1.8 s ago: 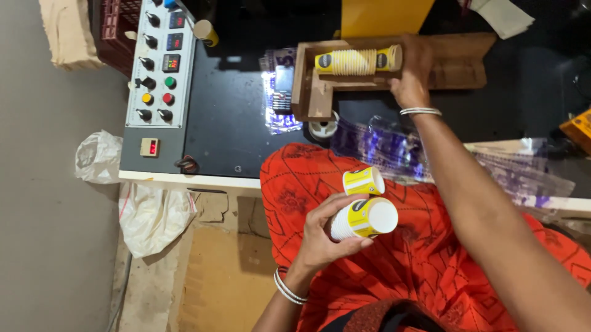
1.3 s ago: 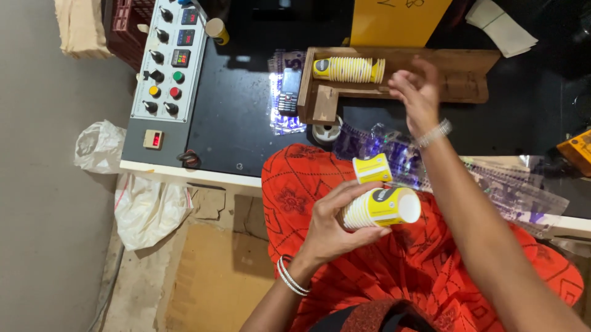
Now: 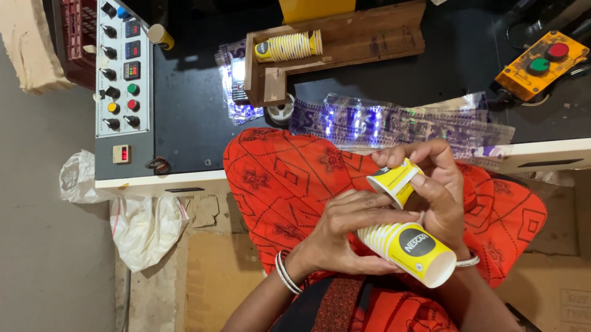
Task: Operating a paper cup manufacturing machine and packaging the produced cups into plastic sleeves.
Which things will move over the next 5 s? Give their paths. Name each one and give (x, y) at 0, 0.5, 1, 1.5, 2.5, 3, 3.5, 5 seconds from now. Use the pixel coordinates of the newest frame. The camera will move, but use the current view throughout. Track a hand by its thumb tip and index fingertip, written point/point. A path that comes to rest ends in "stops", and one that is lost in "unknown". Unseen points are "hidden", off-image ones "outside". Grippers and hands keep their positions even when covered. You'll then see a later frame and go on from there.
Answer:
long stack of yellow paper cups: (288, 46) (288, 46) (288, 46) (288, 46) (288, 46) (288, 46) (288, 46) (298, 59)
short stack of yellow paper cups: (406, 249) (403, 246) (382, 196) (378, 185) (370, 183) (362, 177) (357, 163) (369, 53)
single yellow paper cup: (396, 181) (390, 180) (482, 152) (409, 169) hidden hidden hidden hidden
left hand: (397, 269)/(408, 219) (394, 261)/(405, 217) (392, 229)/(381, 177) (386, 208)/(372, 168) (380, 208)/(362, 168) (367, 197)/(350, 159) (365, 184)/(342, 145) (309, 68)/(311, 62)
right hand: (416, 177)/(415, 162) (400, 187)/(391, 157) (495, 157)/(491, 138) (410, 179)/(416, 147) (477, 146)/(502, 118) (437, 157)/(497, 109) (376, 166)/(411, 112) (387, 59)/(390, 49)

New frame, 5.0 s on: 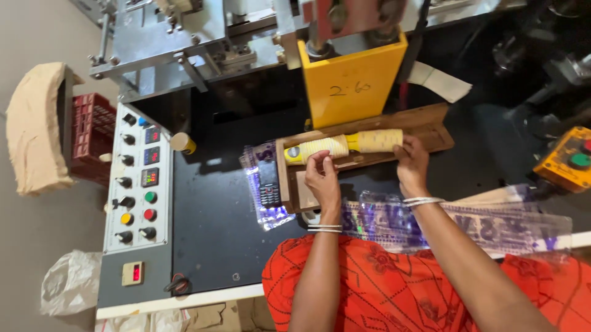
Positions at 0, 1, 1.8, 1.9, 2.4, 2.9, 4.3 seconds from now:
long stack of yellow paper cups: (316, 150) (343, 151) stops
clear plastic sleeve with purple print: (457, 224) (457, 224) (488, 224) (483, 224) (454, 224) (435, 228) (418, 230)
left hand: (326, 158)/(328, 152) (409, 221)/(413, 193) (418, 222)/(411, 216) (417, 224)/(408, 217) (406, 207)/(391, 206) (432, 213)/(427, 202) (432, 209)/(428, 203)
right hand: (394, 146)/(396, 138) (508, 228)/(544, 216) (526, 220)/(560, 218) (506, 218)/(527, 215) (489, 221)/(495, 219) (441, 219)/(451, 218) (437, 211)/(446, 221)

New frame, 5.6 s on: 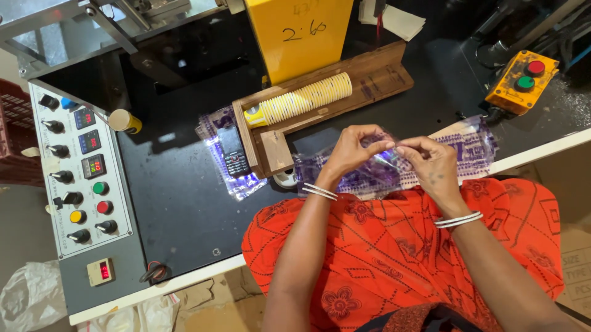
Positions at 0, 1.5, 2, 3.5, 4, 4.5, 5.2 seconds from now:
clear plastic sleeve with purple print: (383, 166) (470, 130) (442, 150) (422, 162) (423, 162) (438, 169) (428, 162)
long stack of yellow paper cups: hidden hidden hidden outside hidden hidden (356, 125)
left hand: (393, 147)/(391, 143) (362, 144)/(356, 140) (358, 130)/(342, 137) (337, 148)/(334, 147) (342, 156)/(339, 153) (355, 162)/(353, 160) (363, 165)/(359, 164)

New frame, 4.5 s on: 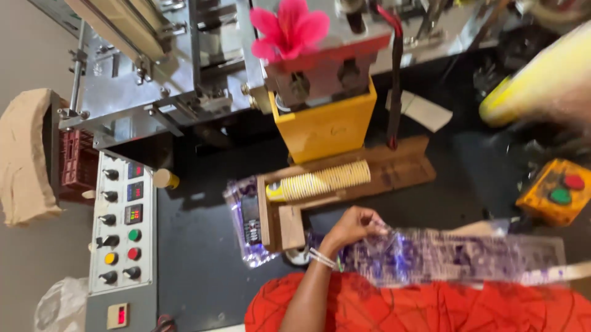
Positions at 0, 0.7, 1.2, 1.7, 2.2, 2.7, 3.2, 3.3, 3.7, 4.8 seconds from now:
long stack of yellow paper cups: (319, 182) (319, 182) (319, 182) (319, 182) (345, 169) (340, 167) (333, 170) (333, 170) (333, 170) (430, 307)
clear plastic sleeve with purple print: (471, 256) (459, 249) (469, 248) (473, 252) (476, 245) (477, 242) (476, 242) (481, 244) (470, 248) (392, 224)
long stack of yellow paper cups: hidden (387, 198) (361, 202) stops
small bunch of nested yellow cups: hidden hidden hidden (397, 170) (388, 159) (391, 157) (450, 160) (446, 182) (399, 195) hidden
left hand: (383, 231)/(381, 229) (390, 238)/(386, 236) (390, 243)/(380, 238) (395, 236)/(388, 233) (394, 233)/(387, 231) (394, 229)/(388, 228) (390, 228)/(384, 226) (389, 225)/(384, 222) (385, 213)/(378, 213) (355, 217)/(353, 217)

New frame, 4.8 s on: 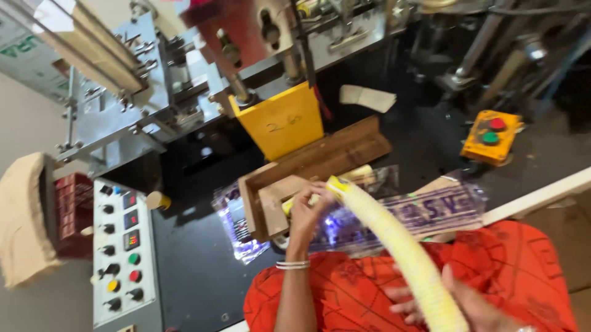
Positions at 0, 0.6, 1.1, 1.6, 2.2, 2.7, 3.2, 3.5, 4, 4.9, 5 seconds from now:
long stack of yellow paper cups: (406, 254) (441, 302) (429, 296) (420, 274) (418, 230) outside outside outside outside (470, 318) (475, 307)
clear plastic sleeve with purple print: (360, 194) (370, 217) (415, 218) (423, 276) (426, 238) outside outside outside outside (478, 326) (483, 314)
left hand: (328, 195)/(327, 196) (352, 206)/(347, 207) (434, 272)/(441, 265) outside outside outside (439, 306)/(448, 281) outside (411, 213)/(421, 245) (485, 297)/(485, 292) (478, 296)/(478, 292)
right hand: (442, 259)/(400, 258) (443, 264)/(411, 247) (434, 249)/(415, 234) (473, 319)/(464, 316) (471, 311)/(448, 294) outside (567, 310)/(585, 302) outside (503, 198)/(493, 190) (500, 285)/(494, 275) (511, 277)/(506, 268)

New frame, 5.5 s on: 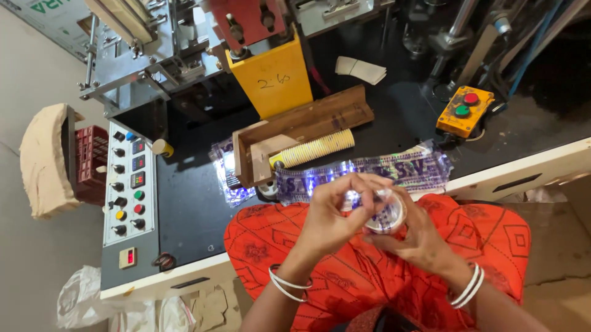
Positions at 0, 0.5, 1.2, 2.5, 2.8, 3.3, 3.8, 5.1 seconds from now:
long stack of yellow paper cups: (383, 214) (375, 235) (400, 235) hidden hidden hidden hidden hidden
clear plastic sleeve with purple print: (383, 212) (375, 233) (399, 233) hidden hidden hidden hidden hidden
long stack of yellow paper cups: (312, 149) (312, 149) (312, 149) (312, 149) (312, 149) (313, 159) (282, 141) (282, 141)
clear plastic sleeve with purple print: (362, 175) (362, 175) (362, 175) (362, 175) (362, 175) (362, 175) (362, 175) (362, 189)
left hand: (373, 202)/(367, 202) (370, 199)/(369, 192) (368, 207)/(369, 210) (378, 247)/(380, 246) (316, 197)/(319, 195) (286, 182)/(283, 164) (313, 167)/(311, 162) (369, 187)/(362, 170)
right hand: (369, 242)/(374, 190) (389, 212)/(385, 202) (417, 249)/(420, 229) unknown

